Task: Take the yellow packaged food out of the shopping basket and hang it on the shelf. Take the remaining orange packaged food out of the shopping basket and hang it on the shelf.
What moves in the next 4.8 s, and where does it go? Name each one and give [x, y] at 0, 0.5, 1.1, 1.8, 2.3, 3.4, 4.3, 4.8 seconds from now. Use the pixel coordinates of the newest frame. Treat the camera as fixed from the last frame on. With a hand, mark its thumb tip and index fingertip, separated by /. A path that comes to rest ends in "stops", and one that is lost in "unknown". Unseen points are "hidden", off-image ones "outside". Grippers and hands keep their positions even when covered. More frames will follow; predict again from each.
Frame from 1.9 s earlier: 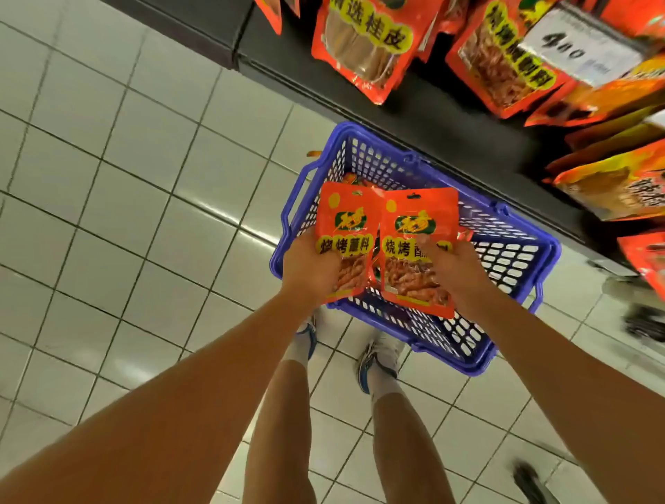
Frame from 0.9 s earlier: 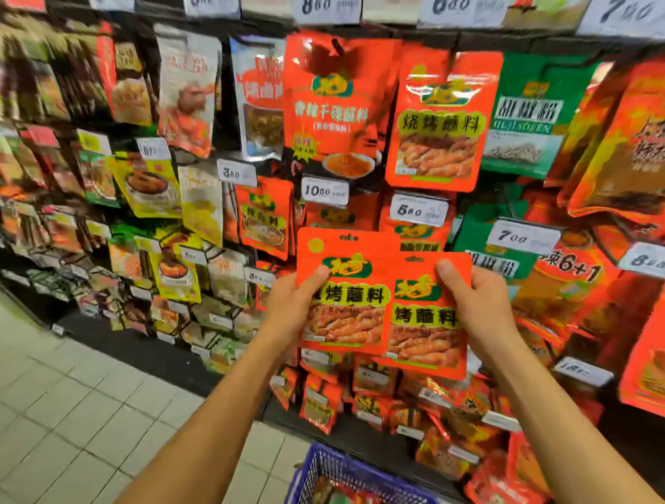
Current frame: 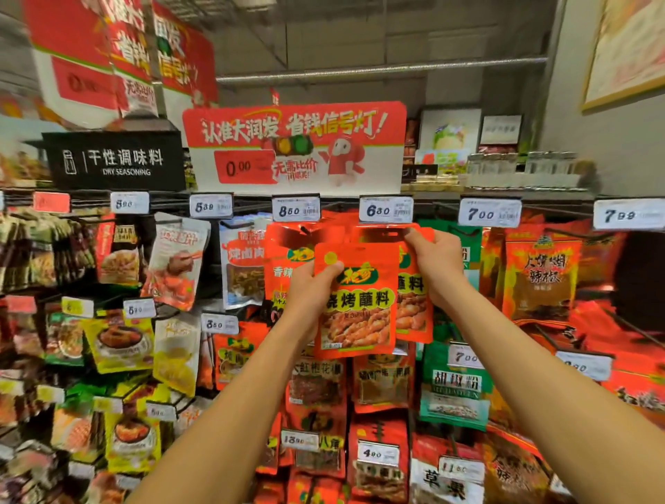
orange barbecue dip seasoning packet: [356, 299] [363, 293] [382, 283] [387, 273] [384, 269] [390, 271] stops
orange barbecue dip seasoning packet: [414, 288] [414, 287] [421, 303] hidden hidden hidden hidden hidden
left hand: [341, 264]/[347, 268] [345, 249]/[348, 255] [363, 227]/[368, 244] [382, 292]/[349, 264] [368, 278]/[356, 265] [333, 377]/[344, 381] outside outside
right hand: [405, 230]/[407, 246] [400, 227]/[402, 247] [409, 224]/[409, 239] [409, 267]/[428, 248] [407, 254]/[413, 263] [438, 381]/[436, 395] outside outside

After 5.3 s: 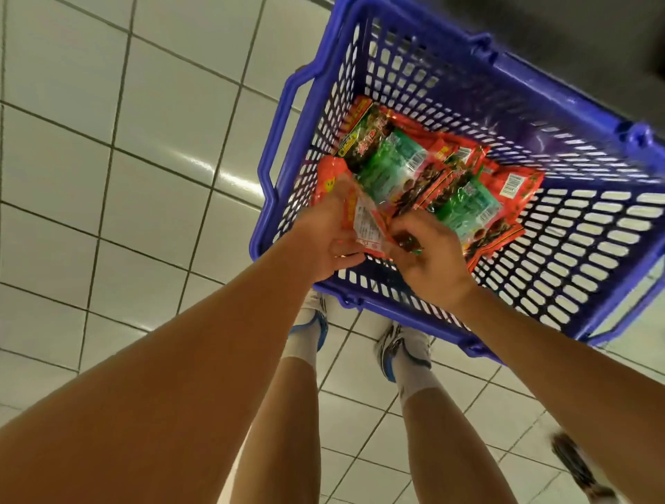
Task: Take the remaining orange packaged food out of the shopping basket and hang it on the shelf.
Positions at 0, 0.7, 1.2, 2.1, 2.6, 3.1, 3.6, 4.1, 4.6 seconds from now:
orange barbecue dip seasoning packet: [359, 215] [363, 202] [342, 231] hidden hidden hidden hidden hidden hidden
left hand: [356, 187]/[361, 219] [352, 184]/[338, 193] [331, 218]/[333, 219] unknown
right hand: [384, 242]/[387, 236] [391, 202]/[398, 188] [369, 217]/[386, 151] unknown

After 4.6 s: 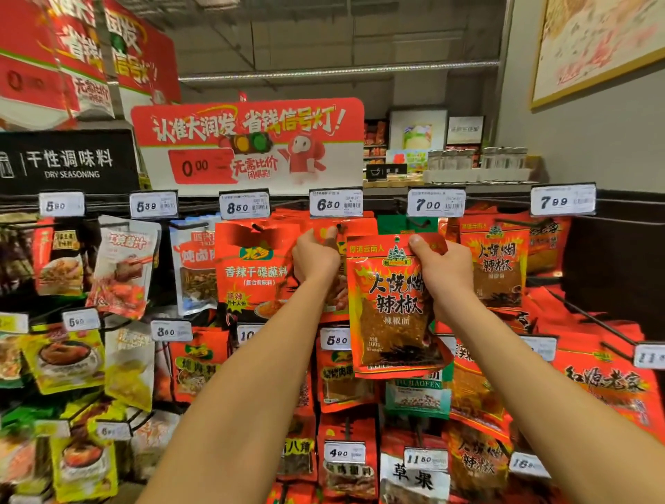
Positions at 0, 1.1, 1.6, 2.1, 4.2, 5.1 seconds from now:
orange barbecue dip seasoning packet: [337, 281] [355, 270] stops
orange-yellow chili powder packet: [396, 304] [535, 289] [531, 290] [522, 276] hidden hidden
left hand: [329, 225]/[324, 239] [517, 228]/[515, 236] [509, 229]/[504, 237] [502, 278]/[499, 282] outside outside
right hand: [411, 237]/[408, 253] [560, 229]/[558, 231] [546, 225]/[542, 235] [527, 261]/[533, 278] outside outside

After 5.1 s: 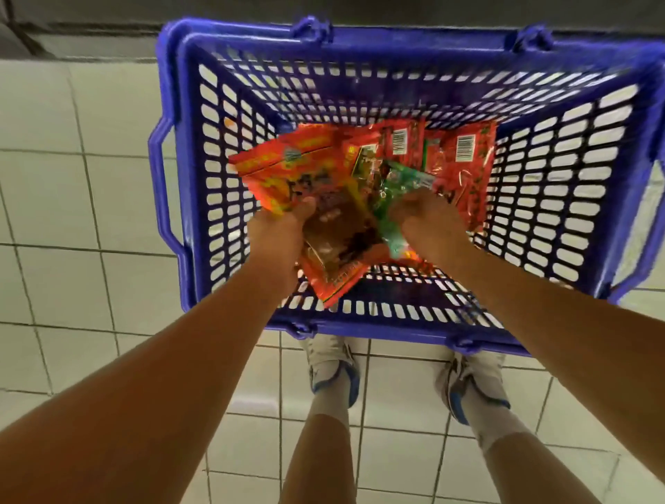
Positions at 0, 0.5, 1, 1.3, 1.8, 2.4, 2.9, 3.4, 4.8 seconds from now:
orange-yellow chili powder packet: [400, 203] [433, 204] hidden hidden hidden hidden hidden hidden hidden
right hand: [383, 215]/[391, 212] [420, 222]/[425, 202] unknown

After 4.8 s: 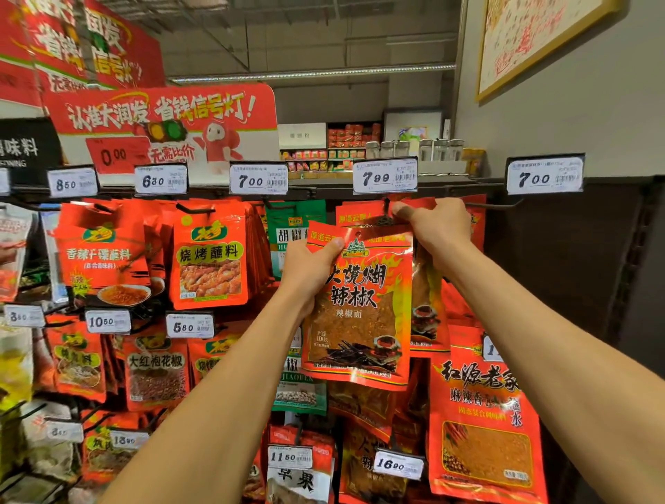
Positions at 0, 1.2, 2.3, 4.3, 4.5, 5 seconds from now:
orange-yellow chili powder packet: [359, 303] [387, 280] [382, 261] hidden hidden hidden
left hand: [339, 242]/[339, 250] [362, 209]/[354, 224] [355, 235]/[349, 255] outside outside outside
right hand: [391, 201]/[407, 221] [415, 206]/[424, 223] [414, 232]/[413, 248] outside outside outside

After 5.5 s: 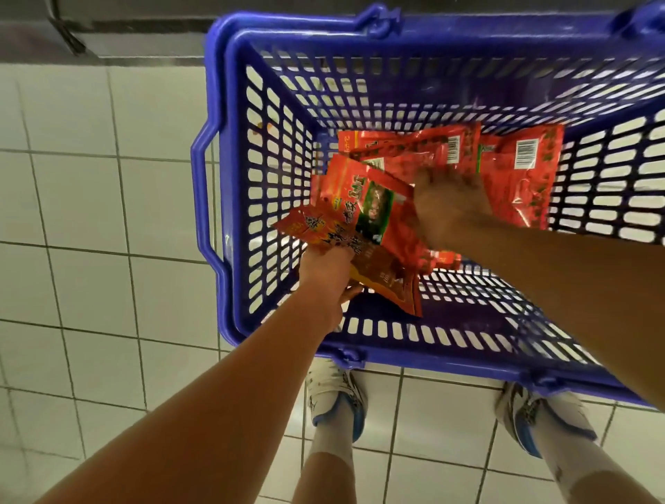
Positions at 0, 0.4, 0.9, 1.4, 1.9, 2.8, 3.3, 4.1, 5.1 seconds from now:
orange-yellow chili powder packet: [355, 255] [351, 248] [431, 237] hidden hidden hidden hidden hidden hidden
red-orange Hongyuan spice packet: [376, 211] [374, 241] hidden hidden hidden hidden hidden hidden hidden
left hand: [346, 253]/[345, 240] [394, 233]/[384, 231] [530, 346]/[538, 309] unknown
right hand: [419, 217]/[425, 176] [407, 313]/[395, 258] outside unknown

